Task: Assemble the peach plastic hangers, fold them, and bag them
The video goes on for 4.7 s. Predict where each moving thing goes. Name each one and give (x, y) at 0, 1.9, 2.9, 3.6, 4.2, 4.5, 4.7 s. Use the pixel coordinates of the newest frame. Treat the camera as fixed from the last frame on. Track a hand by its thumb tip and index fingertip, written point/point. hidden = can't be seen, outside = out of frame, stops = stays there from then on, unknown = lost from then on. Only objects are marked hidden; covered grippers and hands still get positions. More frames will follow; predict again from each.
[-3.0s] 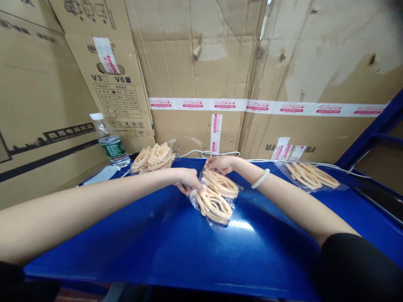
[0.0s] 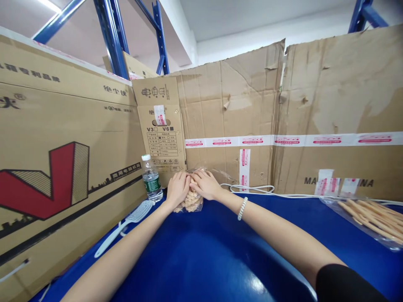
clear plastic hanger bag: (370, 218) hidden (290, 239) (250, 255) (251, 252) stops
left hand: (192, 179)/(191, 173) (278, 276)/(291, 281) (289, 297)/(293, 259) (269, 278)/(256, 227) (262, 285)/(259, 230) (256, 284)/(262, 231) (250, 282)/(263, 233)

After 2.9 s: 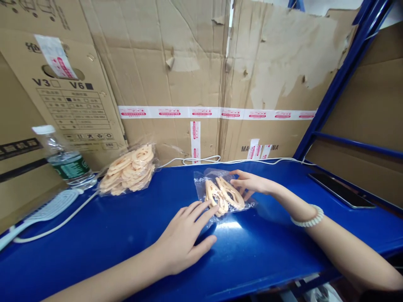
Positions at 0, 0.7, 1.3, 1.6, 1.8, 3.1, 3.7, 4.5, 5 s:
clear plastic hanger bag: (222, 194) (191, 214) (192, 212) (193, 211) (193, 211) (198, 212) (188, 209) stops
left hand: (213, 235)/(219, 207) (203, 227)/(197, 192) (197, 234)/(200, 193) (192, 235)/(201, 193) (186, 236)/(201, 195) (191, 205)/(193, 189) (171, 182)/(178, 185) (172, 184)/(177, 186) (173, 185)/(178, 187)
right hand: (227, 181)/(227, 174) (215, 206)/(214, 189) (214, 220)/(217, 223) (226, 204)/(227, 206) (231, 203)/(218, 195) (219, 199)/(217, 204) (216, 208)/(202, 201) (196, 227)/(180, 214) (199, 226)/(187, 217)

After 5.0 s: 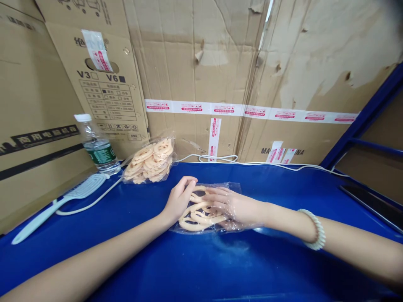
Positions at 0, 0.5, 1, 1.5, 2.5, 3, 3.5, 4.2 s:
clear plastic hanger bag: (207, 208) (205, 208) (207, 208) (207, 208) (207, 209) (210, 208) (211, 211) (213, 219)
peach folding hanger: hidden hidden hidden hidden (222, 210) (232, 197) (248, 183) (215, 163)
left hand: (194, 181)/(197, 182) (195, 182)/(198, 182) (195, 182)/(197, 182) (195, 182)/(198, 183) (195, 182)/(198, 183) (198, 185)/(199, 184) (198, 186)/(199, 183) (203, 197)/(208, 195)
right hand: (219, 226)/(206, 214) (224, 231)/(216, 216) (225, 217)/(221, 212) (216, 206)/(206, 191) (225, 197)/(218, 202) (243, 191)/(233, 186) (258, 182)/(250, 174) (225, 165)/(220, 160)

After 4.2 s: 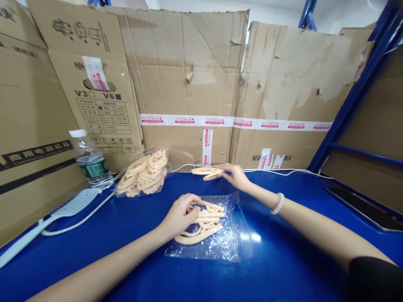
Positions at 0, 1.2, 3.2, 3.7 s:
clear plastic hanger bag: (208, 228) (206, 225) (201, 224) (201, 222)
peach folding hanger: (208, 172) (203, 180) stops
peach folding hanger: (207, 210) (203, 206) (189, 205) (189, 204)
peach folding hanger: (198, 232) (197, 229) (184, 229) (183, 226)
left hand: (197, 207)/(202, 204) (184, 210)/(191, 201) (176, 203)/(174, 194) (176, 199)/(172, 190)
right hand: (217, 174)/(213, 169) (244, 212)/(215, 213) (196, 225)/(185, 215) (190, 215)/(186, 206)

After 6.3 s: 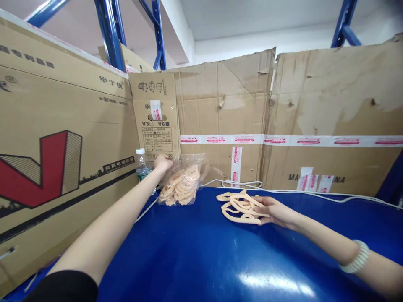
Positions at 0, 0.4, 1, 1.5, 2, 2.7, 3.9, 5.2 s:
peach folding hanger: (247, 205) (243, 200) (234, 192) (244, 201) stops
peach folding hanger: (241, 215) (241, 210) (230, 196) (233, 202) (233, 202) (232, 202) (231, 218) (220, 211)
peach plastic hanger arm: hidden hidden hidden hidden hidden hidden (254, 244) (250, 226)
left hand: (172, 147)/(169, 145) (234, 222)/(243, 210) (239, 208)/(241, 198) (229, 225)/(232, 211) (228, 228)/(234, 215) (226, 198)/(226, 188) (233, 213)/(224, 212) (224, 210)/(219, 210)
right hand: (249, 208)/(244, 204) (249, 199)/(243, 191) (238, 205)/(235, 191) (256, 217)/(248, 205) (252, 224)/(242, 216) (252, 229)/(242, 216) (293, 248)/(274, 220) unknown

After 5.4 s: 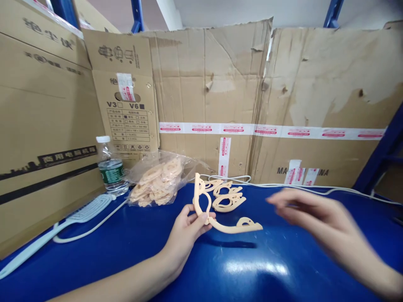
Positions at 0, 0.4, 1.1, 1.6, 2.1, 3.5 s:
peach folding hanger: (205, 213) (214, 216) (233, 264) (225, 296) outside (220, 253)
peach plastic hanger arm: (239, 226) (241, 235) (272, 229) (295, 298) outside (273, 238)
left hand: (211, 212)/(204, 212) (218, 217)/(210, 215) (236, 238)/(229, 263) (238, 264)/(237, 280) (240, 275)/(230, 294) (214, 209)/(223, 218)
right hand: (282, 215)/(274, 204) (252, 232)/(251, 241) (252, 244)/(261, 245) (254, 271)/(248, 274) outside/(240, 294) (239, 290)/(229, 284)

